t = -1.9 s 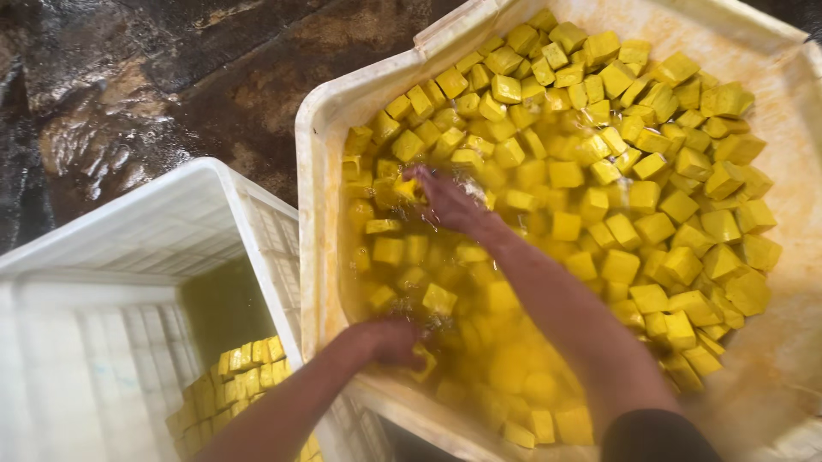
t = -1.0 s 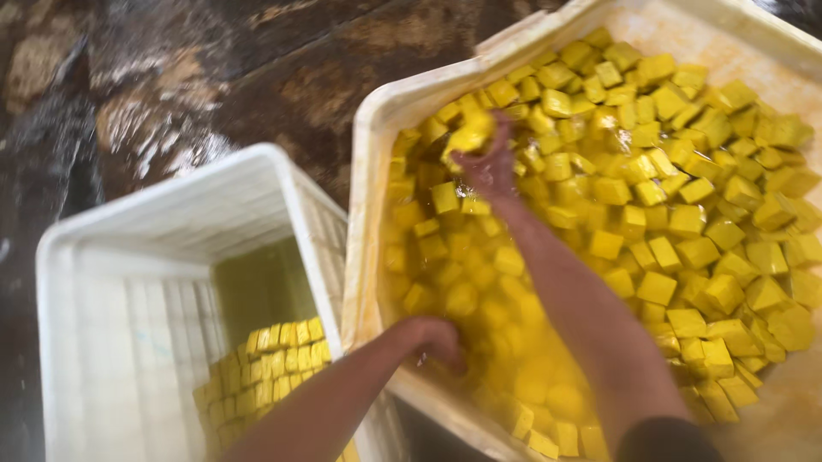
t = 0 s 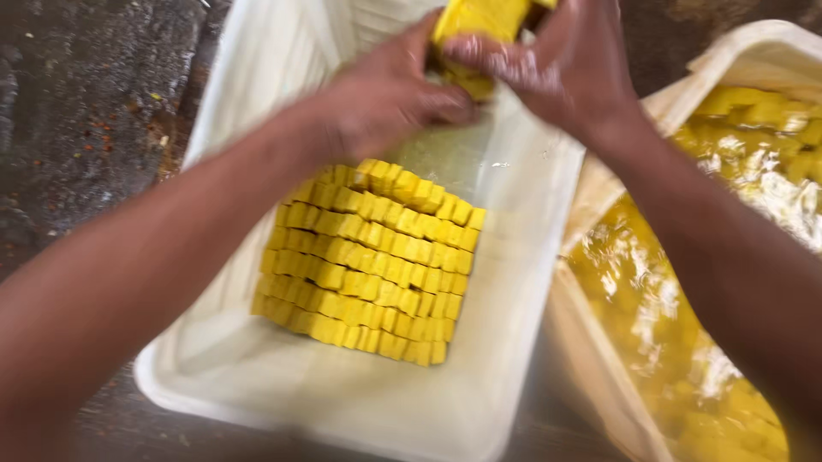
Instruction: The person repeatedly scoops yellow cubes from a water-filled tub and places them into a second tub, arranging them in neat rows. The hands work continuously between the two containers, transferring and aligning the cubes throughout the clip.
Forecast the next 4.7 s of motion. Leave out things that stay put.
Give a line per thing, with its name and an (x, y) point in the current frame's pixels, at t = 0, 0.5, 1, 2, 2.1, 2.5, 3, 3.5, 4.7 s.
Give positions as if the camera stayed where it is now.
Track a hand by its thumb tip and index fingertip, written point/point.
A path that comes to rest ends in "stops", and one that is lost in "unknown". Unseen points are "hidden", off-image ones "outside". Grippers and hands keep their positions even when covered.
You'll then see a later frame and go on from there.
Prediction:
handful of yellow cubes: (485, 23) (417, 59) (416, 38) (404, 199) (397, 205) (395, 201) (398, 200) hidden hidden
small handful of yellow cubes: (465, 80) (392, 92) (391, 74) (390, 163) (392, 162) (385, 156) (390, 163) (390, 191) hidden
left hand: (466, 102)/(472, 46) (402, 108)/(406, 94) (410, 96)/(410, 94) (396, 168)/(393, 155) (395, 167)/(390, 156) (392, 161)/(386, 153) (404, 179)/(396, 159) (379, 211)/(383, 181) (374, 155)/(371, 130)
right hand: (464, 77)/outside (387, 87)/(433, 35) (388, 48)/(459, 17) (408, 216)/(395, 197) (400, 214)/(390, 208) (401, 201)/(384, 198) (385, 178)/(392, 154) (401, 198)/(391, 184) (420, 146)/(437, 118)

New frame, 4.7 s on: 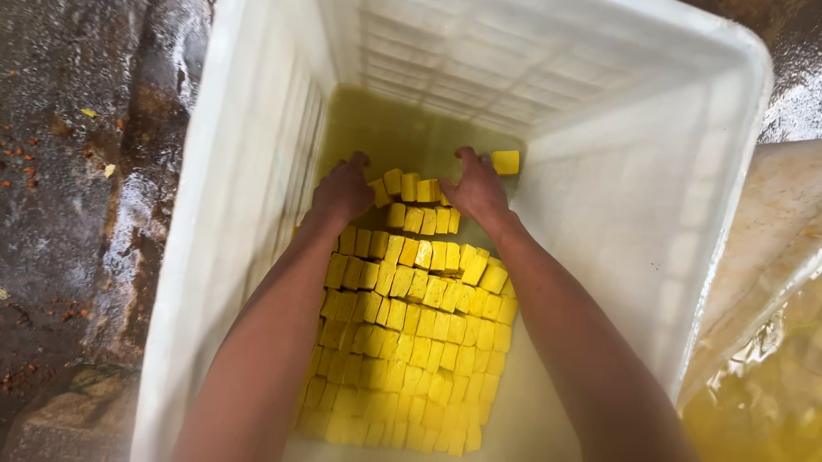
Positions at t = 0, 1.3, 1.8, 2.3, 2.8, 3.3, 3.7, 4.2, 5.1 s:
yellow cube: (505, 163) (505, 163) (505, 163) (505, 163) (505, 163) (479, 147) (441, 153) (444, 159) (420, 184)
row of yellow cubes: (424, 219) (430, 223) (459, 240) (467, 248) (466, 245) (462, 239) (462, 239) (462, 239) hidden
pair of yellow cubes: (385, 187) (386, 162) (386, 162) (386, 162) (386, 162) (383, 157) (388, 155) (401, 157) (360, 158)
cluster of yellow cubes: (426, 190) (436, 183) (436, 183) (436, 183) (436, 183) (440, 178) (437, 188) (429, 196) (421, 196)
left hand: (379, 192)/(371, 158) (427, 222)/(405, 215) (455, 244)/(438, 226) (465, 250)/(452, 238) (464, 235)/(447, 228) (445, 203)/(429, 147) (439, 189)/(432, 160) (429, 177)/(418, 156) (378, 162)/(355, 129)
right hand: (435, 178)/(453, 142) (425, 218)/(449, 213) (471, 246)/(487, 233) (489, 259)/(481, 240) (482, 202)/(483, 196) (475, 161)/(487, 130) (425, 163)/(448, 138) (417, 172)/(456, 147) (430, 214)/(427, 175)

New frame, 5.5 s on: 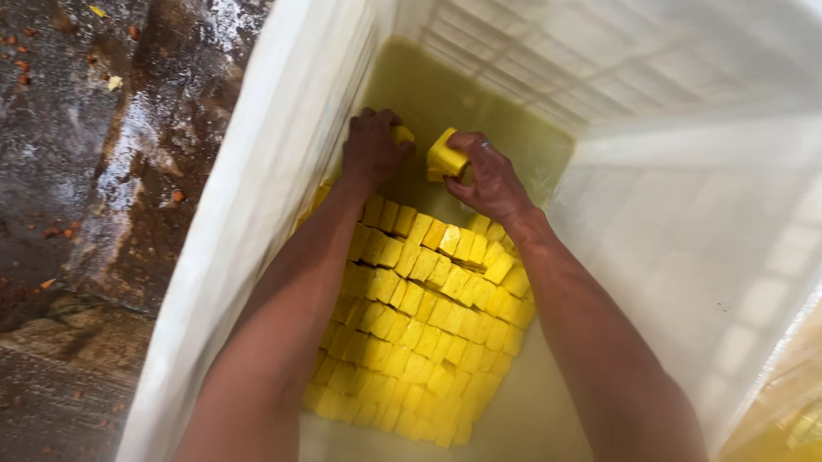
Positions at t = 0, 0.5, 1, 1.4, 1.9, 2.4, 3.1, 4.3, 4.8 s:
yellow cube: (448, 157) (422, 153) (439, 203) (444, 190) hidden hidden hidden hidden hidden
pair of yellow cubes: (398, 135) (389, 139) (402, 167) (394, 176) hidden hidden hidden hidden hidden
cluster of yellow cubes: (441, 167) (429, 166) (428, 200) (421, 184) (410, 195) hidden hidden hidden hidden
left hand: (416, 142)/(400, 115) (409, 137)/(397, 116) (418, 166)/(412, 148) (398, 184)/(414, 158) (398, 190)/(392, 182) (383, 177)/(377, 160) (458, 217)/(458, 196) (387, 140)/(390, 113) (369, 142)/(367, 118)
right hand: (443, 177)/(450, 137) (428, 185)/(410, 142) (454, 213)/(414, 187) (425, 198)/(425, 165) (405, 181)/(399, 167) (504, 150)/(500, 70) (645, 354)/(652, 348) (701, 294)/(724, 258) (690, 336)/(703, 304)

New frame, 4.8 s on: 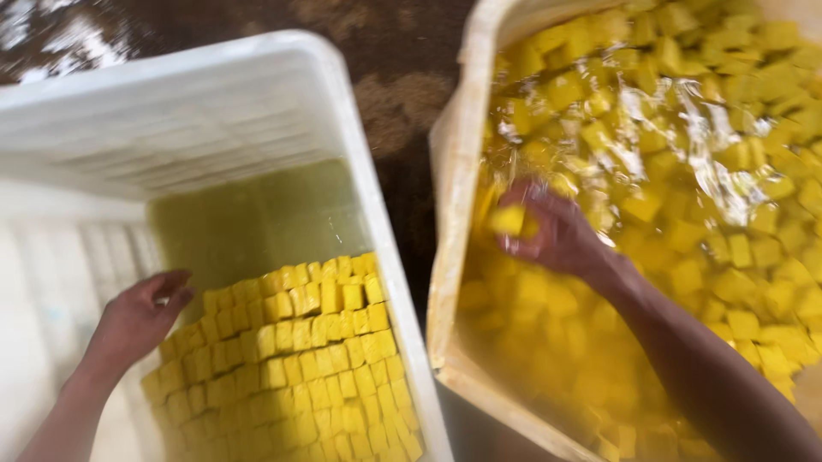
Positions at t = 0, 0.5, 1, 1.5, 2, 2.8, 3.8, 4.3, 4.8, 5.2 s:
handful of yellow cubes: (510, 219) (384, 246) (263, 272) (147, 296) (177, 287) (197, 245) (156, 237) (170, 287) (172, 301) (186, 310)
left hand: (187, 288)/(183, 270) (204, 277)/(194, 272) (254, 261)/(252, 276) (276, 262)/(274, 264) (285, 262)/(279, 252) (226, 289)/(229, 285) (177, 235)/(198, 228) (273, 263)/(267, 271) (276, 268)/(267, 271) (280, 270)/(274, 272)
right hand: (511, 239)/(505, 206) (535, 219)/(527, 188) (437, 198)/(433, 104) (175, 303)/(155, 271) (185, 310)/(179, 269) (204, 248)/(207, 221) (192, 252)/(165, 210) (197, 296)/(168, 269) (185, 306)/(176, 281) (213, 319)/(203, 294)

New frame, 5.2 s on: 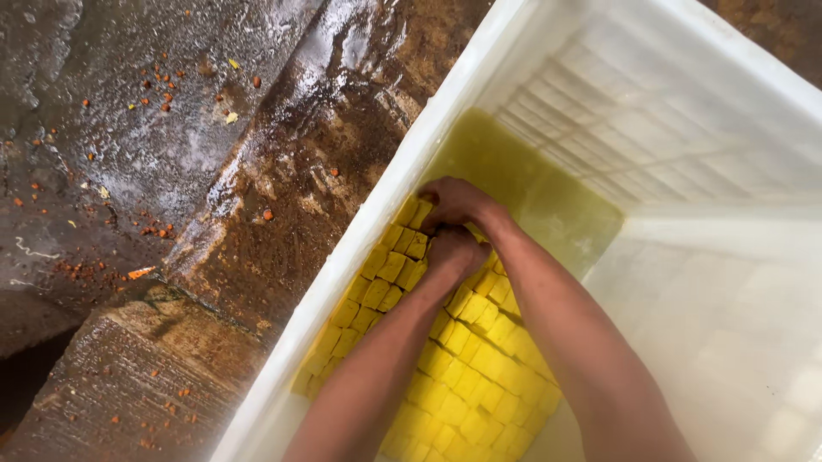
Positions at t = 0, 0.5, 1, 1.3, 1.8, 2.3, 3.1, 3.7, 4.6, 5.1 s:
yellow cube: hidden hidden (539, 325) (539, 325) (539, 325) (524, 308) (499, 304) (499, 304) (523, 316) (525, 313)
left hand: (486, 243)/(469, 234) (481, 244)/(468, 237) (447, 239)/(435, 227) (498, 306)/(507, 281) (505, 315)/(521, 282) (498, 324)/(514, 296) (484, 317)/(505, 287) (486, 320)/(504, 287) (517, 328)/(519, 303) (517, 328)/(522, 300)
right hand: (416, 232)/(417, 202) (401, 228)/(409, 205) (726, 323)/(720, 275) outside (530, 319)/(542, 304) (517, 331)/(537, 290) (504, 326)/(519, 302) (510, 314)/(526, 309) (540, 325)/(545, 327) (525, 327)/(541, 306)

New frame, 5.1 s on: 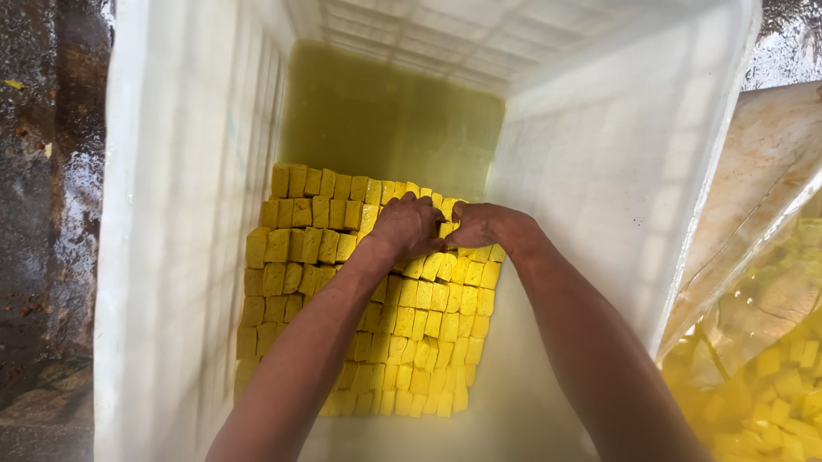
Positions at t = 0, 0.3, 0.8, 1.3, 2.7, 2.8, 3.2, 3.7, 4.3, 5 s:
yellow cube: (447, 231) (448, 239) (458, 229) (466, 238) (459, 166) (463, 181) (473, 186) hidden hidden hidden
left hand: (442, 248)/(439, 220) (442, 256)/(429, 241) (443, 235)/(444, 211) (472, 251)/(454, 232) (488, 172)/(469, 135) (488, 178)/(475, 147) (483, 185)/(463, 153) (431, 165)/(414, 117) (579, 207)/(605, 171) (608, 260)/(652, 220)
right hand: (450, 244)/(462, 218) (456, 262)/(457, 241) (469, 233)/(465, 218) (486, 240)/(473, 231) (470, 179)/(449, 147) (470, 185)/(453, 163) (451, 148)/(451, 127) (736, 287)/(745, 279) (623, 301)/(630, 290) (791, 249)/(748, 228)

